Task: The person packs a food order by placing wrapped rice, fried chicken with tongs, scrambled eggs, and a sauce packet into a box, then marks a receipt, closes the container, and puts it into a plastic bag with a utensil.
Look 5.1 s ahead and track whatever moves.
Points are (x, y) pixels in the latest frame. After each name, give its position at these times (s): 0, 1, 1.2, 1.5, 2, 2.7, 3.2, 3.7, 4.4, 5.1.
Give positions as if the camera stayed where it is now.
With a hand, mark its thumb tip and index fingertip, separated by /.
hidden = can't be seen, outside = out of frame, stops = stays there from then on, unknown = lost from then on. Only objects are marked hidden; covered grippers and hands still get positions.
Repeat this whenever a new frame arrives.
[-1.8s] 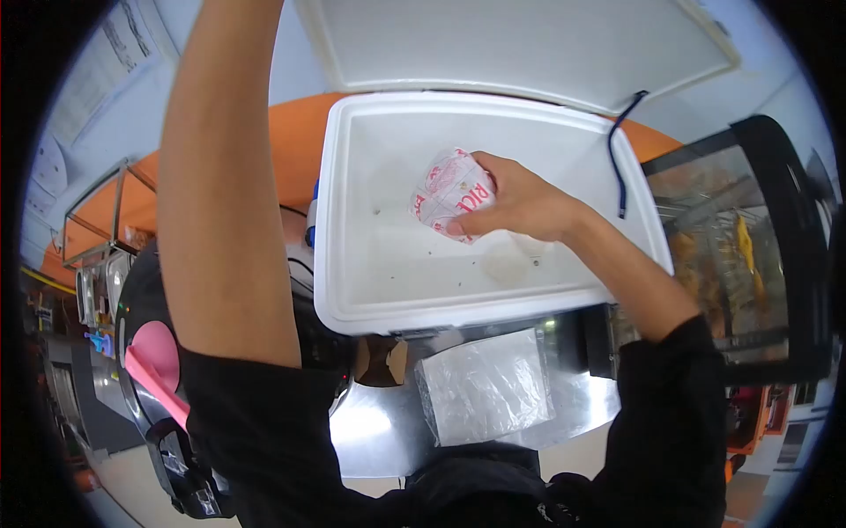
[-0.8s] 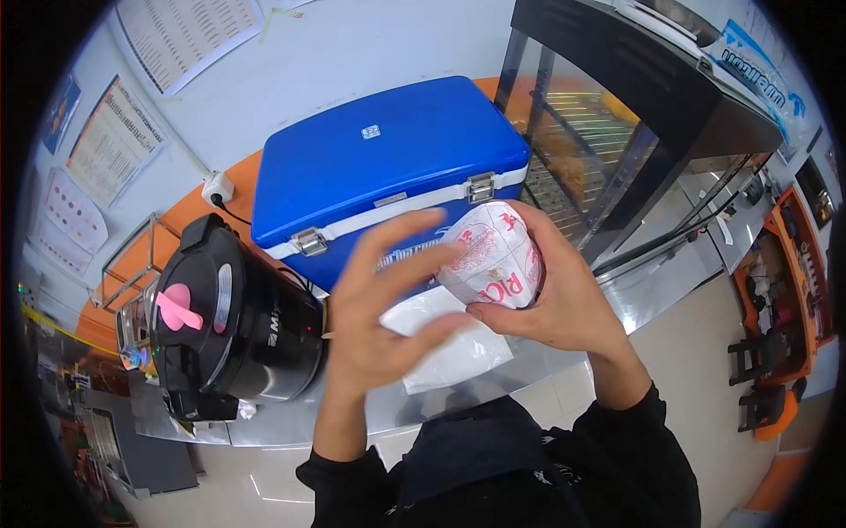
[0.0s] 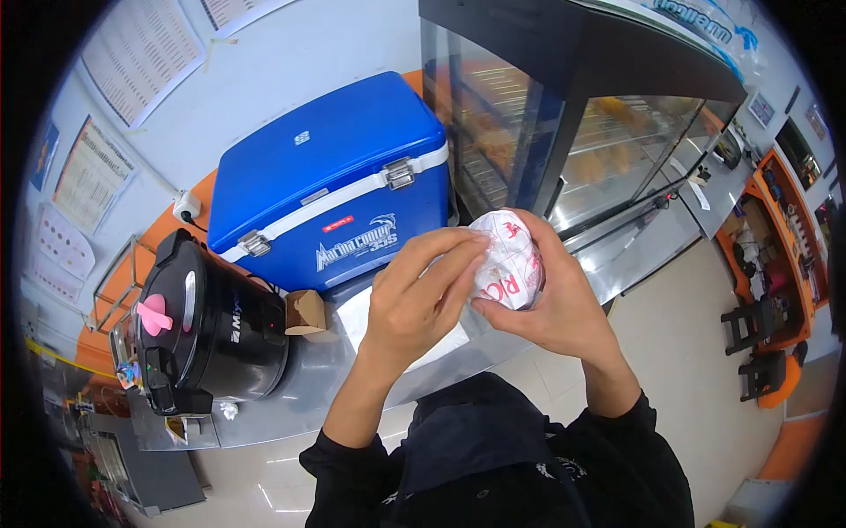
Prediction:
paper-wrapped rice portion: (506, 259) (603, 361) (630, 379) (685, 403) (695, 402) (660, 356) (635, 377) (603, 396) (622, 392) (746, 297)
red and white paper food box: hidden hidden hidden hidden hidden hidden (539, 267) (519, 264) (550, 309) (739, 261)
left hand: (478, 270)/(483, 248) (598, 375)/(621, 330) (630, 379)/(643, 360) (693, 408)/(699, 394) (708, 374)/(704, 376) (624, 324)/(625, 316) (541, 289)/(534, 292) (508, 286)/(504, 287) (536, 329)/(532, 327) (738, 273)/(735, 273)
right hand: (481, 305)/(508, 212) (572, 396)/(633, 333) (610, 399)/(653, 357) (674, 409)/(691, 393) (696, 403)/(696, 397) (665, 355)/(657, 356) (640, 376)/(634, 374) (606, 397)/(603, 393) (624, 391)/(621, 389) (751, 299)/(746, 291)

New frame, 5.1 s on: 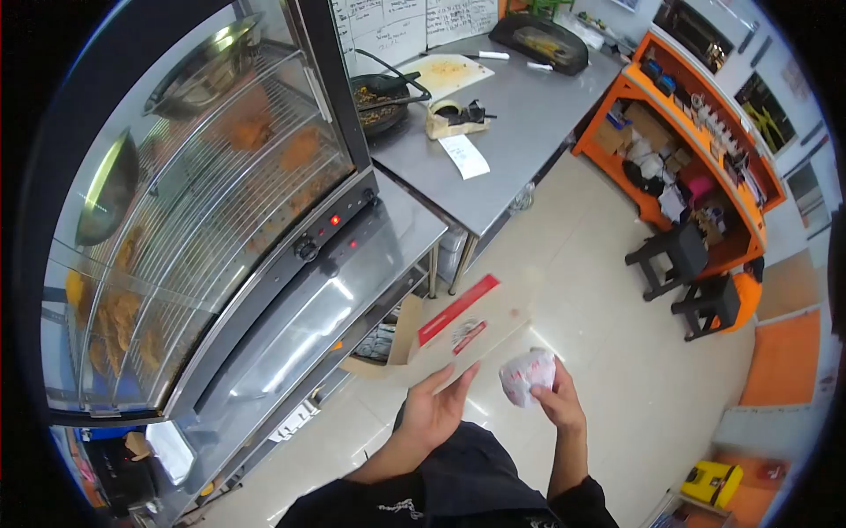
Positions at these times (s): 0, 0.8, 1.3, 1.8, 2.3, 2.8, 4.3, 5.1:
paper-wrapped rice portion: (526, 376) (541, 140) (514, 135) (520, 119) stops
red and white paper food box: (465, 326) (533, 114) (515, 113) (513, 108) (519, 112) (526, 110) (514, 112) (514, 112)
black tongs: (397, 87) (397, 87) (397, 87) (397, 87) (397, 87) (397, 87) (377, 83) (392, 181)
sliding glass warmer door: (245, 165) (245, 165) (245, 165) (245, 165) (245, 165) (245, 165) (245, 165) (175, 234)
left hand: (448, 368)/(460, 353) (508, 110)/(522, 106) (529, 145)/(526, 136) (521, 137)/(506, 129) (517, 138)/(510, 133) (510, 141)/(513, 130) (359, 101)/(345, 98) (231, 166)/(211, 161)
right hand: (531, 389)/(534, 355) (531, 126)/(530, 129) (514, 126)/(512, 127) (444, 39)/(445, 39) (534, 144)/(528, 135) (533, 141)/(527, 133) (405, 99)/(400, 72) (453, 208)/(456, 166)

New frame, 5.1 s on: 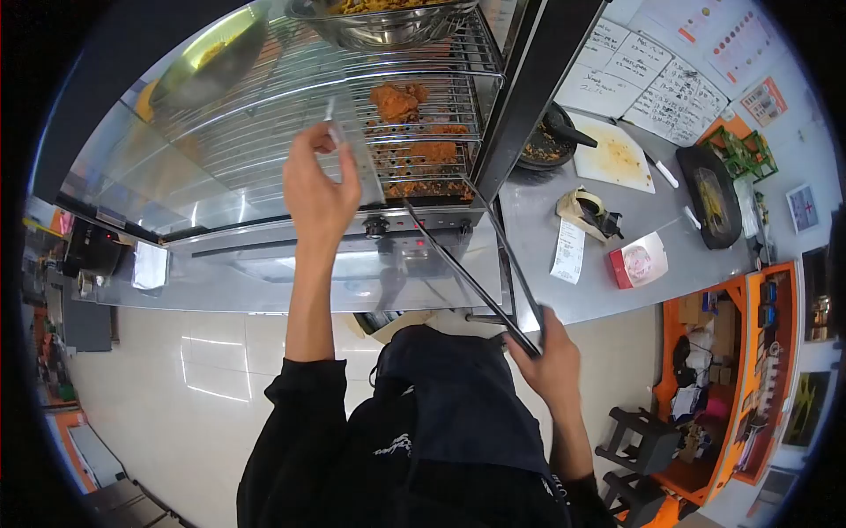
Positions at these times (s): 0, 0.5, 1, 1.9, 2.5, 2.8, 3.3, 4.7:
black tongs: (486, 271) (438, 202) (447, 183) (437, 166) (463, 195) (468, 222) (582, 290) (693, 283)
sliding glass warmer door: (264, 139) (220, 153) (225, 146) (229, 141) (229, 144) (232, 139) (318, 122) (401, 129)
fried chicken piece: (434, 149) (434, 149) (434, 149) (402, 134) (405, 150) (410, 174) (529, 242) (641, 253)
left hand: (347, 146)/(329, 128) (292, 161)/(272, 143) (293, 157)/(275, 140) (295, 156)/(275, 140) (295, 157)/(276, 144) (299, 156)/(278, 145) (397, 145)/(371, 128) (468, 145)/(443, 132)
right hand: (510, 338)/(546, 305) (450, 258)/(493, 228) (469, 235)/(506, 212) (454, 212)/(485, 206) (490, 219)/(478, 243) (511, 261)/(494, 282) (624, 354)/(616, 378) (708, 312)/(716, 312)

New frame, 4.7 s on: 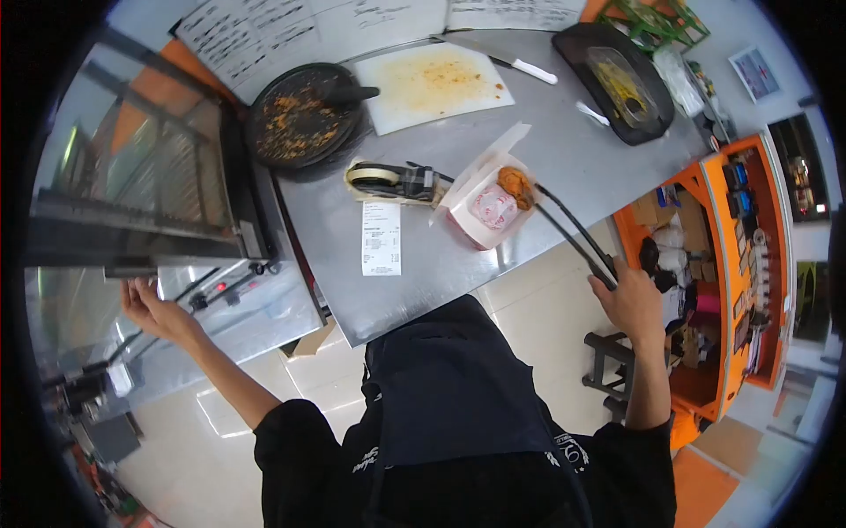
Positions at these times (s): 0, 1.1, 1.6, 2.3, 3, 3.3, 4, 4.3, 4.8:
red and white paper food box: (489, 198) (489, 198) (489, 198) (489, 198) (519, 174) (548, 148) (580, 153) (581, 155) (584, 149)
black tongs: (568, 231) (279, 153) stops
fried chicken piece: (517, 186) (534, 186) stops
green sauce packet: hidden hidden hidden hidden hidden hidden (647, 12) (644, 12) (679, 25)
left hand: (137, 279)/(127, 277) (284, 295)/(272, 283) (298, 343)/(296, 330) (411, 280)/(396, 265) (515, 216)/(491, 190) (546, 168)/(528, 150) (579, 146)/(565, 149) (579, 152)/(565, 155) (580, 156)/(565, 157)
right hand: (596, 278)/(618, 269) (257, 215)/(292, 204) (272, 215)/(290, 176) (517, 277)/(518, 282) (591, 211)/(580, 202) (673, 164)/(666, 160) (637, 20)/(641, 19) (642, 20)/(648, 24) (673, 27)/(671, 25)

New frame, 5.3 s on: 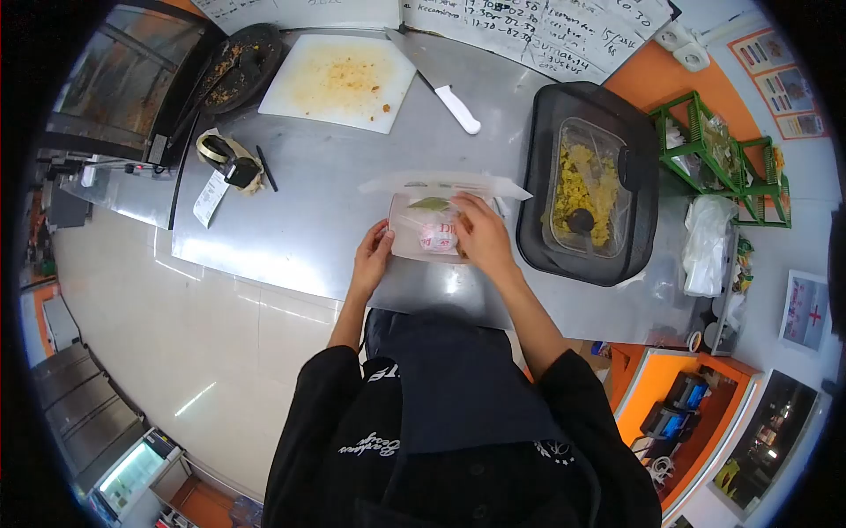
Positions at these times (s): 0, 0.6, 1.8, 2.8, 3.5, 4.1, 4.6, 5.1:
green sauce packet: (431, 203) hidden (408, 251) stops
black mesh food cover: (588, 182) (588, 182) (593, 187) (684, 184) (659, 158) (639, 160) (650, 191) (648, 199)
left hand: (391, 232)/(388, 220) (390, 214)/(388, 204) (533, 223)/(524, 224) (673, 191)/(676, 195) (672, 227)/(666, 218) (646, 250)/(642, 242) (622, 285)/(617, 272) (641, 298)/(614, 278)
right hand: (458, 217)/(456, 199) (497, 254)/(497, 246) (646, 270)/(634, 265) (586, 244)/(588, 241) (591, 236)/(597, 237) (590, 241)/(589, 241) (585, 258)/(584, 252) (589, 258)/(591, 245)

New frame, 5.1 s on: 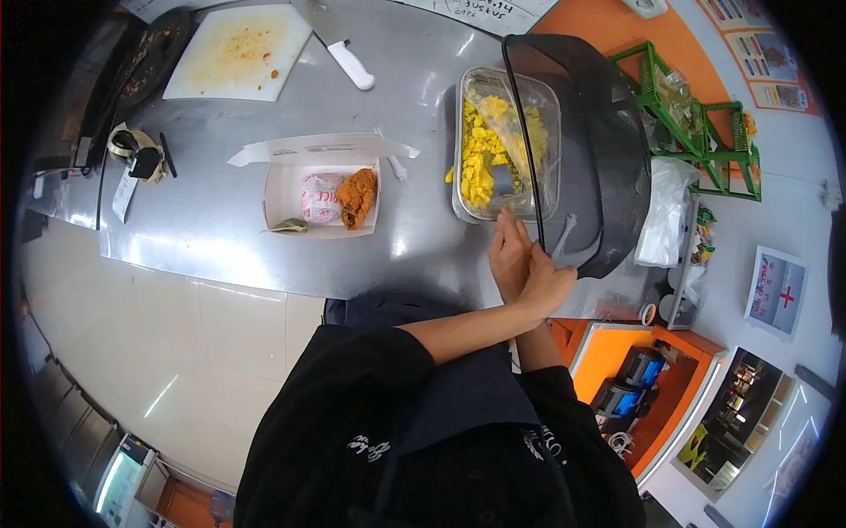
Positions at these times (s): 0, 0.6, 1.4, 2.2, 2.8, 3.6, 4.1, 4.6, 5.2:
small metal scoop: (502, 183) (490, 184) (485, 199) (485, 198) (477, 187) (496, 171) (484, 157) (482, 173) (500, 176)
left hand: (570, 271)/(538, 246) (571, 262)/(526, 251) (469, 221)/(451, 185) (467, 216)/(450, 183) (457, 221)/(449, 181) (447, 223)/(449, 179) (459, 212)/(450, 173) stops
right hand: (502, 223)/(505, 207) (495, 225)/(494, 209) (499, 227)/(497, 227) (505, 216)/(505, 223) (470, 205)/(469, 209) (510, 199)/(500, 201) (481, 191)/(484, 193) (498, 195)/(493, 199) (516, 204)/(514, 202)

